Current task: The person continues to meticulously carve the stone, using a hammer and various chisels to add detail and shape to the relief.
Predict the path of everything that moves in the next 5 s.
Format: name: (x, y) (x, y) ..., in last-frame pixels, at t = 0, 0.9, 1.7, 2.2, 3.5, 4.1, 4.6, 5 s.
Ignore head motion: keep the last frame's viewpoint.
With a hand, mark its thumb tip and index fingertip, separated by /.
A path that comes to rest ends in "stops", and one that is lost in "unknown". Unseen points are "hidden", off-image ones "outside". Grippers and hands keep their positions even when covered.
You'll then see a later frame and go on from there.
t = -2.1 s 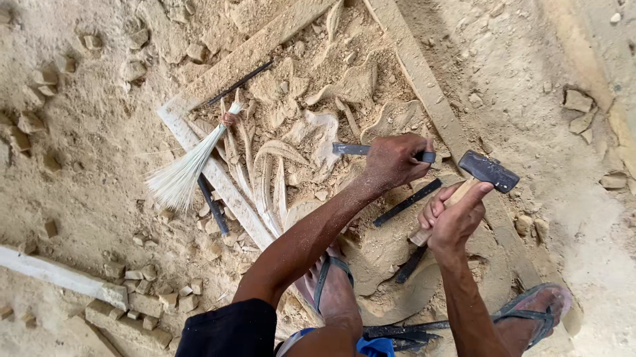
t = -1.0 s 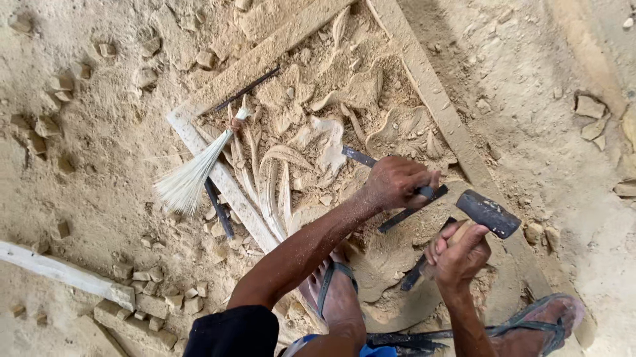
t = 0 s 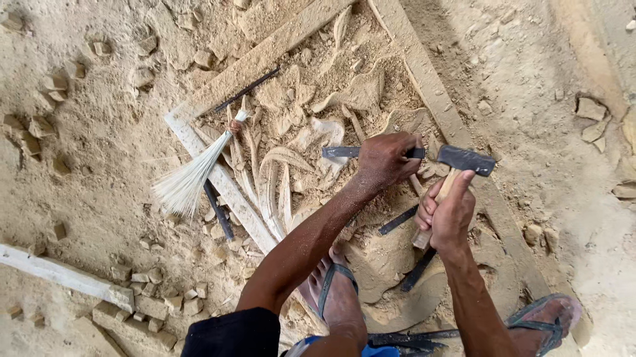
small sledge hammer with wooden handle: (459, 172) (477, 192) (436, 189) (448, 198) (459, 180) (406, 171) (466, 188) (495, 198)
flat steel chisel: (373, 153) (160, 179) (239, 196) (350, 173) (369, 163) (343, 164) (373, 176) (403, 165)
white bristle hand broom: (200, 167) (165, 137) (316, 144) (186, 147) stops
left hand: (425, 167)/(419, 160) (185, 146)/(181, 150) (289, 157)/(284, 143) (395, 161)/(391, 175) (416, 171)/(411, 172) (387, 167)/(384, 171) (418, 183)/(415, 184) (455, 173)/(451, 170)
right hand: (468, 177)/(429, 202) (459, 201)/(449, 220) (418, 200)/(414, 217) (434, 200)/(421, 217) (460, 189)/(425, 212) (409, 180)/(397, 208) (458, 193)/(437, 205) (494, 201)/(467, 220)

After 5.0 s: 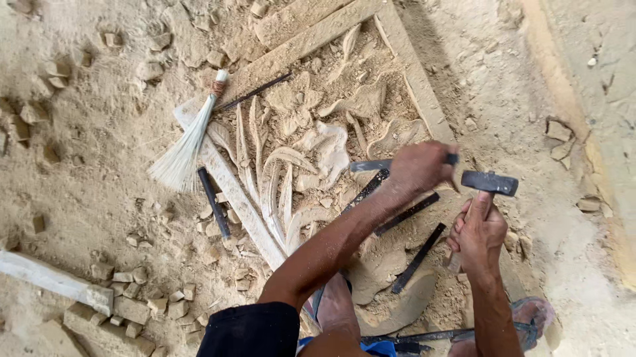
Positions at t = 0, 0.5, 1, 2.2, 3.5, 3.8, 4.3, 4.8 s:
small sledge hammer with wooden handle: (486, 192) (515, 138) (478, 83) hidden (459, 67) (443, 59) outside outside
flat steel chisel: (402, 163) (390, 143) (385, 134) (346, 184) (365, 82) (356, 78) (351, 82) (338, 83)
left hand: (450, 171)/(446, 168) (430, 136)/(434, 129) (423, 111)/(421, 120) (386, 190)/(384, 197) (387, 31)/(393, 60) (362, 26)/(373, 52) (354, 32)/(366, 45) (333, 36)/(350, 44)
right hand: (485, 195)/(460, 212) (522, 140)/(486, 159) (477, 85)/(458, 121) unknown

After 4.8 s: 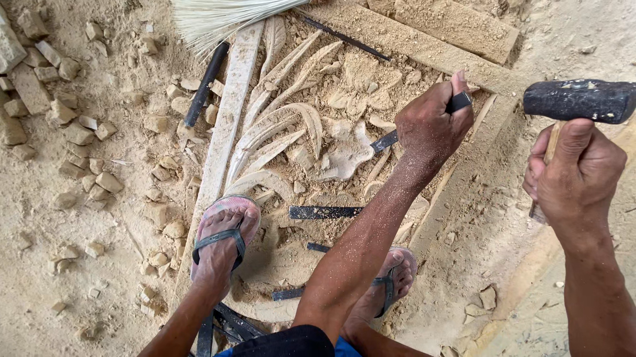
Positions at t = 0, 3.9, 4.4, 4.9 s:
small sledge hammer with wooden handle: (572, 115) (512, 77) (494, 68) (477, 73)
flat steel chisel: (420, 124) (416, 122) (407, 117) (394, 123)
left hand: (466, 86)/(466, 106) (411, 125)/(414, 182) (457, 85)/(450, 86) (411, 88)/(430, 125)
right hand: (579, 116)/(540, 157) (528, 71)/(499, 118) (498, 59)/(490, 112) (478, 70)/(477, 123)

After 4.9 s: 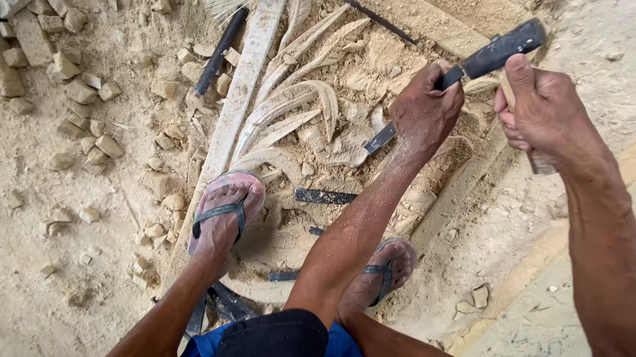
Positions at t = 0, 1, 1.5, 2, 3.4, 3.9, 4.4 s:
small sledge hammer with wooden handle: (507, 63) (520, 84) (530, 117) (526, 170) (556, 150) (524, 188) (518, 206)
flat steel chisel: (412, 110) (412, 125) (421, 137) (424, 146) (429, 137) (429, 170) (423, 161)
left hand: (436, 74)/(449, 115) (457, 90)/(453, 124) (458, 122)/(461, 144) (482, 137)/(467, 144) (452, 142)/(446, 142) (477, 183)/(474, 179) (471, 176)/(475, 175)
right hand: (508, 60)/(499, 116) (526, 86)/(499, 135) (535, 121)/(498, 160) (538, 172)/(495, 197) (555, 160)/(504, 178) (533, 197)/(483, 217) (528, 218)/(473, 218)

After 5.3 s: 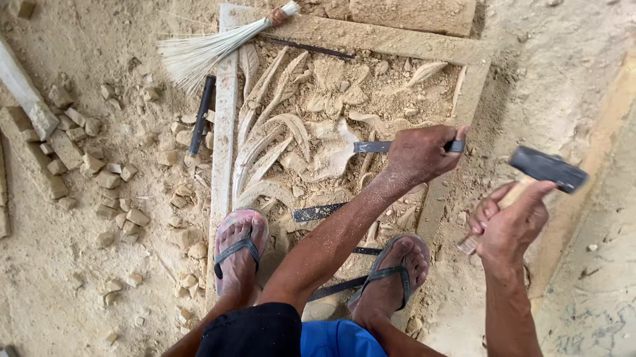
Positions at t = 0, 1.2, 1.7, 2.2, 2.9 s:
small sledge hammer with wooden handle: (537, 179) (465, 157) (489, 167) (480, 162) (488, 190)
flat steel chisel: (408, 147) (387, 145) (399, 149) (393, 146) (393, 160)
left hand: (469, 138)/(449, 152) (433, 155)/(431, 153) (445, 160)/(440, 160) (435, 153)/(433, 148) (433, 169)/(434, 169)
right hand: (544, 188)/(495, 202) (491, 165)/(450, 187) (511, 178)/(469, 192) (498, 167)/(452, 184) (498, 199)/(456, 208)

